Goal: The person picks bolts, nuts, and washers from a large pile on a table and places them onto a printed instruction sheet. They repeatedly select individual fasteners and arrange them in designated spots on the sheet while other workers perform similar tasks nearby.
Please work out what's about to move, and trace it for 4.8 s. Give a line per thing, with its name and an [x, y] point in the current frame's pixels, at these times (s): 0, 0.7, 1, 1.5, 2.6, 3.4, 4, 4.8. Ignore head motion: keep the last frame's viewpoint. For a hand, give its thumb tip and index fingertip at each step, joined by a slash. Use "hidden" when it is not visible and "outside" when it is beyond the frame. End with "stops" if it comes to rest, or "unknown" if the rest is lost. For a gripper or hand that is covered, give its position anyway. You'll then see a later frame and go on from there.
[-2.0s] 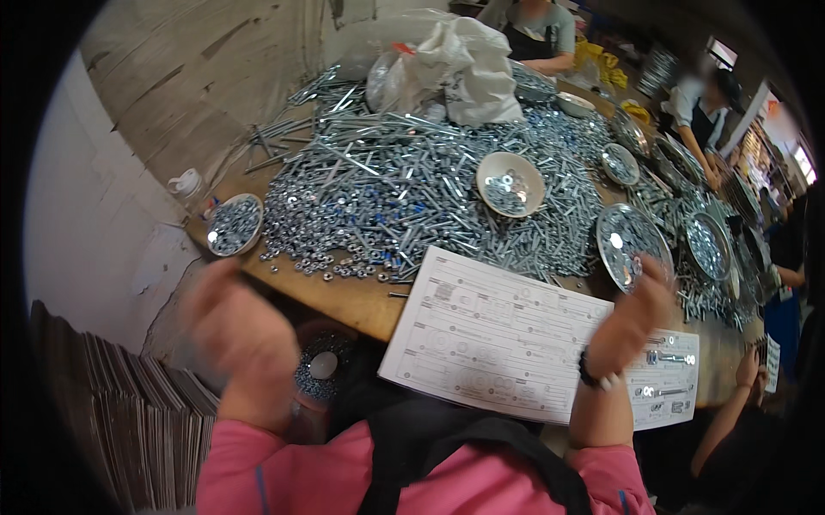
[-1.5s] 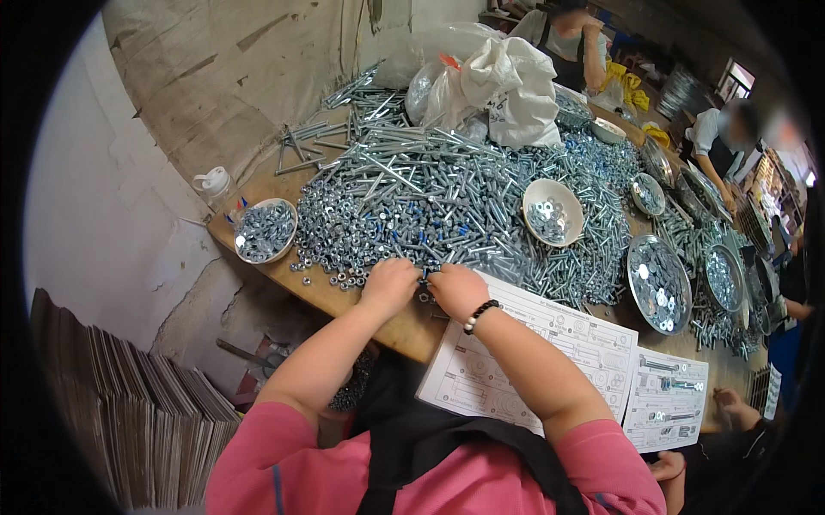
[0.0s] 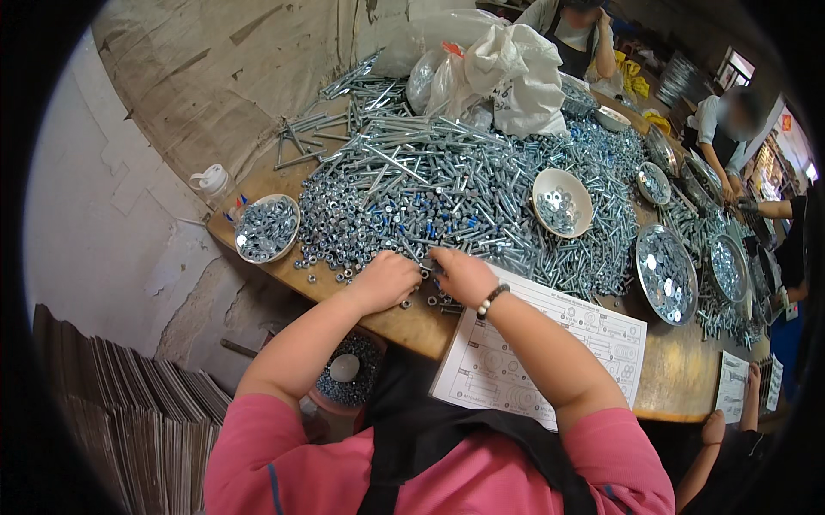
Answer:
short blue-tipped bolts: hidden [425, 256] [471, 282] [548, 325] stops
left hand: [411, 287]/[416, 280] [418, 256]/[422, 251] [449, 274]/[455, 266] [524, 320]/[528, 308] [540, 337]/[546, 319] [465, 260]/[464, 235] [384, 171]/[381, 160] [522, 236]/[526, 226]
right hand: [442, 272]/[433, 259] [428, 277]/[429, 276] [526, 305]/[524, 298] [557, 332]/[564, 324] [555, 335]/[550, 330] [569, 332]/[566, 324] [573, 329]/[569, 325] [575, 296]/[583, 263]

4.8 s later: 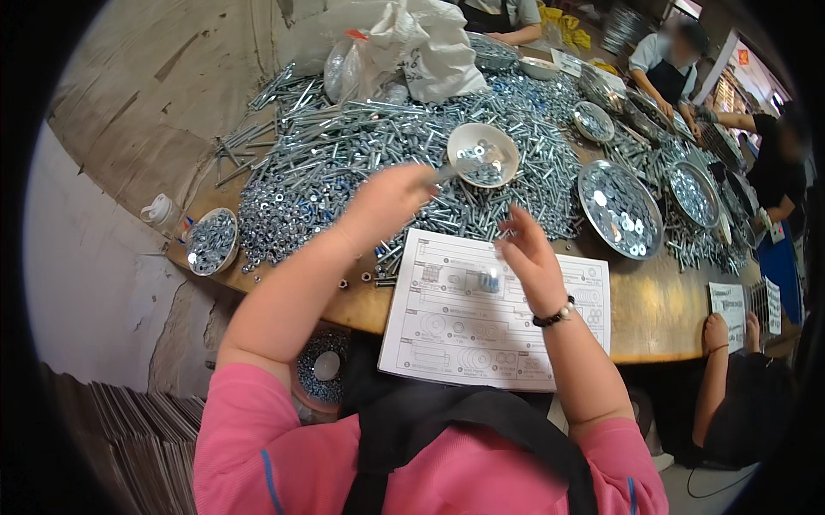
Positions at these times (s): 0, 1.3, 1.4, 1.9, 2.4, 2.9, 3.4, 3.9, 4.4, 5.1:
long hex bolt: [436, 178] [473, 255] [473, 256] [465, 256] stops
long round-head bolt: [441, 174] [538, 337] stops
left hand: [429, 194]/[434, 184] [466, 252]/[473, 235] [469, 258]/[474, 238] [493, 343]/[498, 330] [418, 251]/[421, 243] [338, 261]/[318, 235] [359, 303]/[345, 268] [313, 286]/[307, 275] [340, 300]/[333, 295] [333, 299]/[330, 285]
right hand: [503, 245]/[509, 209] [526, 342]/[521, 328] [556, 335]/[556, 321] [580, 345]/[580, 339] [590, 336]/[591, 327] [564, 315]/[562, 307] [458, 297]/[454, 292] [365, 289]/[358, 282] [361, 295]/[361, 292] [377, 292]/[371, 281]

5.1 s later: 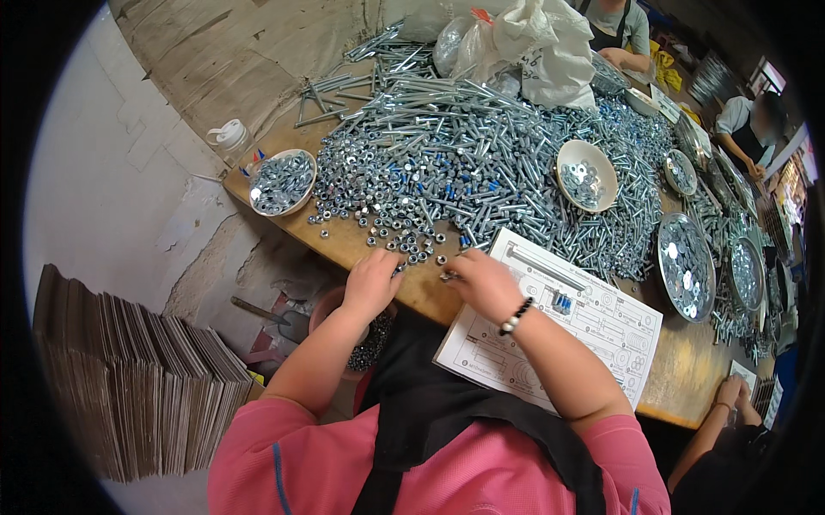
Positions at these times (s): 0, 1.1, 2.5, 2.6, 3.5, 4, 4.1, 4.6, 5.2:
hex nut: [446, 276] [592, 292] stops
hex nut: [400, 268] [399, 267] [524, 337] stops
left hand: [399, 275]/[400, 260] [397, 270]/[395, 251] [506, 339]/[514, 329] [506, 340]/[515, 329] [540, 385]/[550, 373] [559, 230]/[568, 205] [571, 202]/[581, 176] [572, 191]/[575, 186] [562, 177]/[566, 178]
right hand: [453, 282]/[450, 270] [600, 305]/[603, 297] [632, 371]/[638, 362] [631, 372]/[637, 364] [626, 380]/[631, 372] [630, 367]/[628, 361] [619, 370]/[618, 363] [589, 382]/[590, 372] [592, 379]/[592, 371]

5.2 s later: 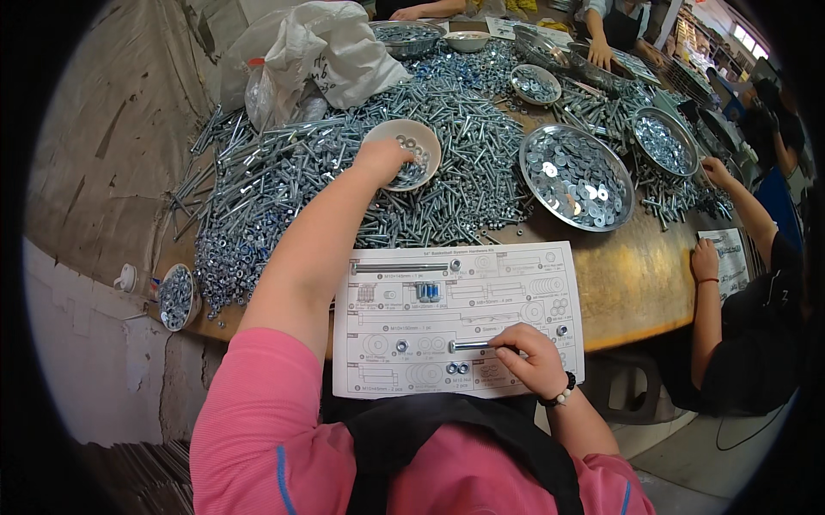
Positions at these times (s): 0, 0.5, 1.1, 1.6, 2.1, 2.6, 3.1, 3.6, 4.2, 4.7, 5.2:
flat silver washer: hidden [409, 146] [497, 226] [486, 245] [485, 260] stops
flat silver washer: hidden hidden [428, 181] [397, 144] [439, 343] [427, 344] stops
pair of medium bolts: hidden hidden hidden hidden hidden hidden hidden hidden hidden [306, 230] [475, 292]
pair of medium bolts: hidden hidden hidden hidden hidden hidden hidden hidden hidden [436, 219] [511, 283]
left hand: [395, 164]/[402, 162] [408, 149]/[406, 146] [425, 186]/[426, 177] [394, 142]/[389, 139] [433, 343]/[426, 337] [410, 350]/[421, 345] [391, 334]/[400, 321] [322, 284]/[316, 280] [329, 250]/[314, 245] [316, 233]/[314, 230] [469, 294]/[464, 289]
right hand: [497, 354]/[494, 345] [493, 318]/[490, 309] [495, 230]/[495, 230] [490, 251]/[494, 251] [467, 299]/[462, 293] [456, 345]/[450, 345] [459, 331]/[447, 327] [377, 239]/[372, 228] [350, 228]/[349, 227] [438, 227]/[437, 216] [529, 287]/[530, 285]

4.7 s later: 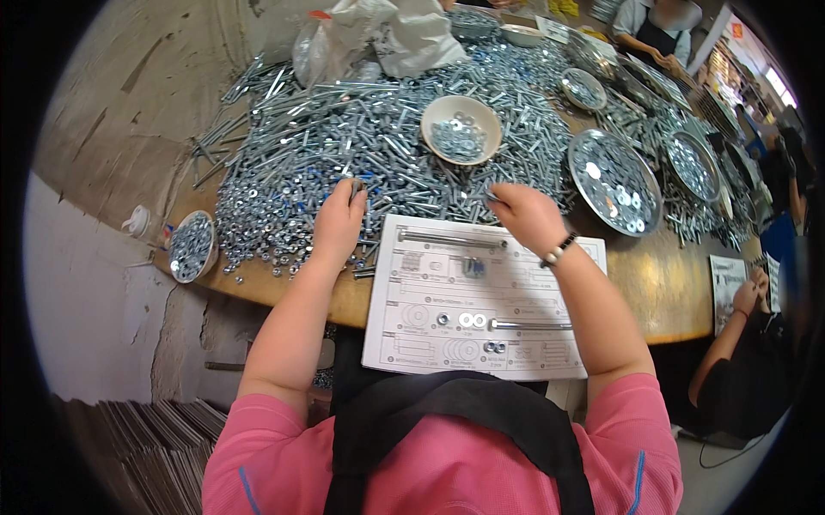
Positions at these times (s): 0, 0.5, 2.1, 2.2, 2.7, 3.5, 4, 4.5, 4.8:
pair of medium bolts: [355, 189] [516, 275] stops
pair of medium bolts: [492, 197] [547, 271] stops
bunch of thin bolts: hidden hidden hidden hidden hidden hidden [507, 184] [541, 224] [582, 298]
left hand: [364, 194]/[361, 191] [507, 276]/[504, 270] [502, 268]/[505, 253] [499, 260]/[503, 244] [486, 188]/[501, 173] [489, 187]/[490, 181] [486, 192]/[492, 187] [488, 199]/[489, 198] [494, 192]/[496, 192]
right hand: [492, 205]/[492, 195] [562, 278]/[562, 276] [554, 255]/[554, 241] [555, 248]/[555, 235] [514, 178]/[531, 165] [518, 176]/[521, 176] [511, 192]/[515, 190] [562, 231]/[552, 221] [582, 305]/[580, 293]

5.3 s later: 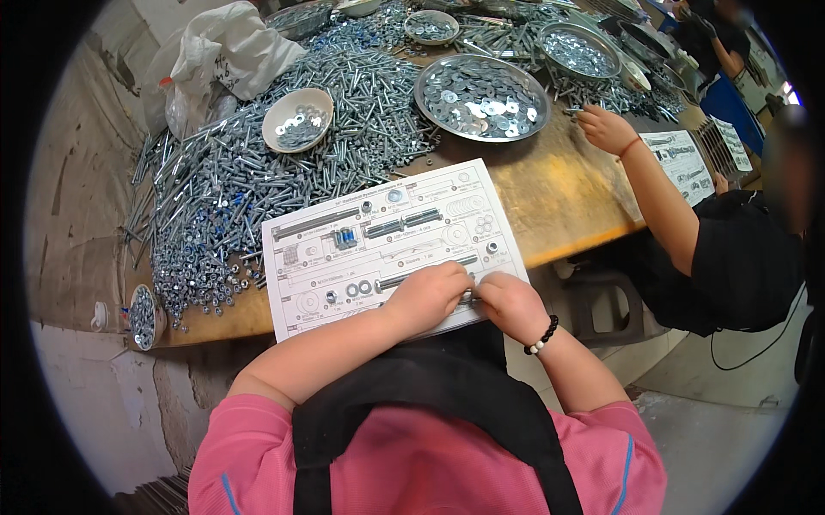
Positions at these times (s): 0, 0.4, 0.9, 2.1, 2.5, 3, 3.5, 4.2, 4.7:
left hand: [457, 296]/[468, 286] [455, 297]/[459, 288] [446, 299]/[445, 290] [446, 298]/[453, 281] [452, 301]/[455, 284] [459, 310]/[460, 284] [462, 310]/[461, 286] [363, 185]/[360, 161] [381, 170]/[380, 168]
right hand: [482, 303]/[480, 297] [486, 303]/[480, 297] [482, 284]/[479, 280] [466, 305]/[465, 290] [471, 317]/[461, 304] [504, 289]/[477, 270] [510, 288]/[479, 269] [449, 163]/[445, 159] [437, 163]/[437, 153]

